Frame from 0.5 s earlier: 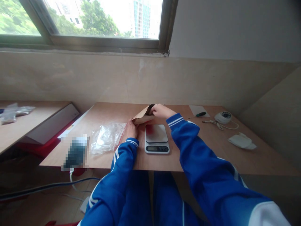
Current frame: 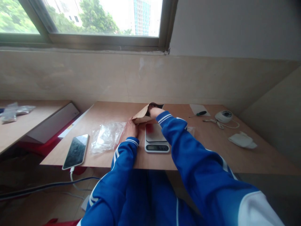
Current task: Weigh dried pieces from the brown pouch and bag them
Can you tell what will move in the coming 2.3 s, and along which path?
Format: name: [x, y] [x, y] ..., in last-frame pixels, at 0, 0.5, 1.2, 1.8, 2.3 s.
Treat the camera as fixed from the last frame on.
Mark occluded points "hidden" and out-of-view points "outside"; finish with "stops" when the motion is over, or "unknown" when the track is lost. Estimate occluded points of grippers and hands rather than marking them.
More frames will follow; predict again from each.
brown paper pouch with red label: [143, 116] [144, 117] [143, 118] [142, 107] [143, 107]
handful of dried brown pieces: hidden hidden hidden [156, 126] [153, 131]

